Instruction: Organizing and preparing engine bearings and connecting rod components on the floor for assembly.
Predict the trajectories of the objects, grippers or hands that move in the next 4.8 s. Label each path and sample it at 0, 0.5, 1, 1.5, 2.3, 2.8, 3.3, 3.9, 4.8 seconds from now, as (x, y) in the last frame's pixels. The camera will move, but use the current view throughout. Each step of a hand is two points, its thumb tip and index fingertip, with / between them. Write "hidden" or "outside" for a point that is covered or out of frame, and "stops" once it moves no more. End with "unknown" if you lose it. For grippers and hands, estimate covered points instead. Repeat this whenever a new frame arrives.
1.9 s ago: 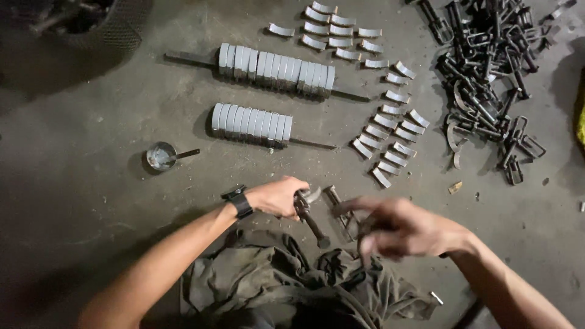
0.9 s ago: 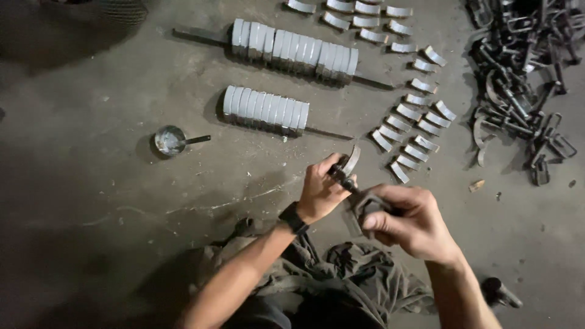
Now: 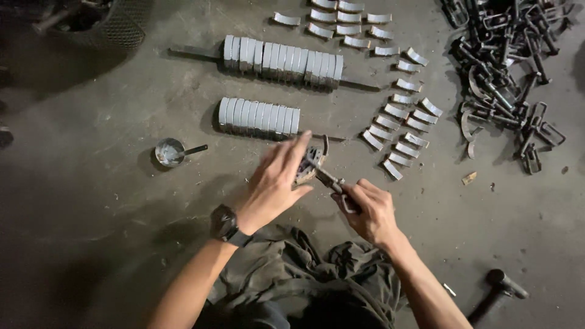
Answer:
screw clamp holding a curved shoe: (315, 166) (334, 168) (252, 115) hidden hidden hidden hidden hidden hidden
dark screw clamp with U-frame: (348, 203) (350, 235) (298, 191) hidden hidden hidden (337, 230) stops
dark screw clamp with long bolt: (532, 126) (532, 126) hidden hidden (573, 132) outside (370, 192) (253, 154) (329, 161)
curved metal shoe with gray coating: (295, 122) (295, 122) (295, 122) (295, 122) (295, 122) (295, 122) (295, 122) (307, 129) (327, 179)
left hand: (309, 187)/(304, 133) (309, 192)/(304, 190) (245, 139)/(240, 140) (171, 22)/(165, 19) (462, 215)/(478, 193) (397, 213)/(396, 202) (351, 220)/(361, 220) (249, 185)/(250, 177) (309, 182)/(300, 145)
right hand: (339, 196)/(344, 188) (352, 203)/(333, 212) (296, 199)/(297, 182) (290, 204)/(289, 180) (538, 152)/(552, 155) outside/(581, 184) (365, 179)/(359, 166) (305, 147)/(312, 145) (339, 197)/(342, 187)

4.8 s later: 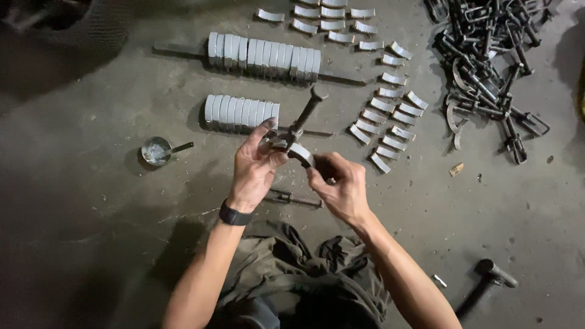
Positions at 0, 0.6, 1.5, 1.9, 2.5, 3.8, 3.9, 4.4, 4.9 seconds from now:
dark screw clamp with long bolt: (295, 130) (306, 158) (317, 166) (318, 170) (317, 170) (353, 195) (353, 195) (347, 167) (343, 169)
curved metal shoe with gray coating: (300, 154) (295, 158) (300, 160) (300, 168) (299, 168) (317, 181) (317, 182) (326, 175) (330, 171)
small curved gray lining piece: (380, 164) (380, 164) (380, 164) (378, 162) (375, 159) (322, 178) (322, 179) (329, 178) (323, 175)
left hand: (281, 155)/(272, 121) (287, 157)/(303, 152) (291, 163)/(300, 147) (288, 166)/(301, 157) (288, 167)/(299, 157) (314, 188)/(321, 168) (314, 188)/(322, 170) (312, 167)/(327, 160) (319, 163)/(332, 156)
right hand: (311, 170)/(314, 161) (309, 163)/(306, 149) (368, 149)/(383, 101) (366, 163)/(369, 145) (374, 169)/(372, 159) (329, 203)/(336, 190) (330, 203)/(337, 191) (337, 173)/(343, 155) (435, 139)/(444, 126)

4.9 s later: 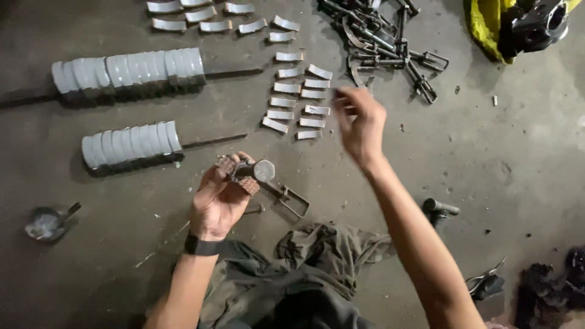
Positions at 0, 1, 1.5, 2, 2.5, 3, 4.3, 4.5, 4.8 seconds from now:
dark screw clamp with long bolt: (249, 170) (243, 163) (251, 177) (239, 180) (244, 181) (251, 180) (271, 194) (277, 207) (279, 197)
curved metal shoe with gray coating: (236, 176) (225, 183) (229, 188) (231, 187) (229, 183) (226, 179) (229, 195) (238, 204) (252, 175)
small curved gray lining piece: (239, 177) (217, 173) hidden hidden hidden hidden hidden hidden hidden
curved dark steel strip: (368, 84) (245, 188) (223, 175) (227, 173) (226, 171) (226, 169) (241, 192) (250, 202) (260, 175)
left hand: (219, 173)/(232, 161) (208, 183)/(215, 166) (216, 185)/(228, 173) (215, 184)/(229, 168) (216, 182)/(231, 168) (220, 180)/(228, 165) (248, 200)/(243, 185) (256, 215)/(250, 197) (249, 200)/(245, 162)
right hand: (334, 106)/(338, 90) (257, 205)/(262, 192) (239, 196)/(246, 185) (224, 195)/(224, 164) (238, 189)/(239, 171) (254, 196)/(261, 170) (286, 201)/(299, 202) (292, 205)/(305, 221) (290, 197)/(302, 219)

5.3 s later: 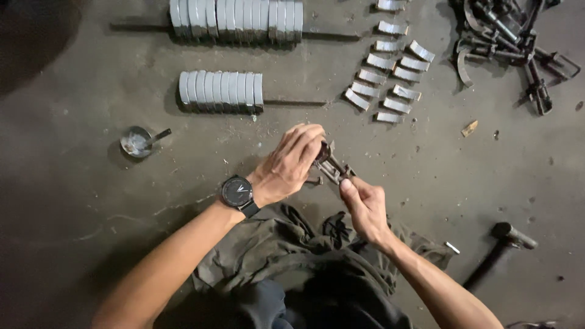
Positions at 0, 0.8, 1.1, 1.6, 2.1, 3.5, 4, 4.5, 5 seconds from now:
dark screw clamp with U-frame: (313, 181) (313, 181) (313, 181) (313, 181) (313, 181) (313, 181) (318, 200) (325, 221) (332, 246)
dark screw clamp with U-frame: (342, 184) (342, 184) (328, 168) (389, 184) (423, 221) (355, 176) stops
dark screw clamp with long bolt: (344, 174) (327, 172) (265, 166) (274, 187) (284, 205) (345, 174) (309, 178) (249, 184) (308, 206)
curved metal shoe with gray coating: (322, 151) (311, 140) (281, 138) (313, 172) (325, 187) (323, 148) (305, 153) (233, 175) (307, 196)
small curved gray lining piece: hidden (312, 149) (279, 145) (301, 174) (314, 192) hidden hidden hidden hidden
curved dark steel strip: (328, 152) (316, 151) (279, 150) (299, 180) (311, 198) (335, 155) (282, 162) (238, 169) (314, 194)
left hand: (306, 159)/(322, 137) (308, 155)/(304, 128) (266, 141)/(282, 140) (287, 157)/(308, 157) (299, 177)/(320, 172) (256, 150)/(244, 146) (298, 163)/(302, 146) (251, 186)/(237, 175) (301, 215)/(300, 196)
right hand: (345, 182)/(347, 200) (339, 181)/(332, 207) (319, 186)/(330, 184) (377, 186)/(373, 154) (390, 196)/(393, 174) (351, 197)/(351, 199) (325, 196)/(326, 204) (290, 168)/(286, 155) (329, 262)/(300, 235)

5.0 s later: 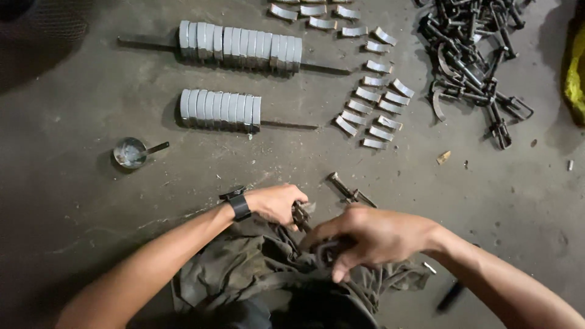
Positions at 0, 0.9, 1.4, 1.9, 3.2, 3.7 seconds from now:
dark screw clamp with U-frame: (331, 251) (339, 235) (345, 192) (242, 195) (274, 198) hidden
dark screw clamp with long bolt: (303, 220) (315, 211) (279, 165) hidden hidden hidden
curved metal shoe with gray coating: (302, 210) (309, 194) (254, 141) hidden hidden hidden
curved dark steel strip: (309, 208) (316, 191) hidden hidden hidden hidden
left hand: (295, 228)/(295, 210) (314, 206)/(309, 191) (260, 159)/(253, 142) outside (325, 223)/(308, 214) (306, 213)/(293, 176)
right hand: (326, 268)/(300, 242) (332, 252)/(327, 233) (341, 193)/(335, 182) (253, 215)/(248, 187) (377, 204)/(376, 202) (335, 216)/(320, 197)

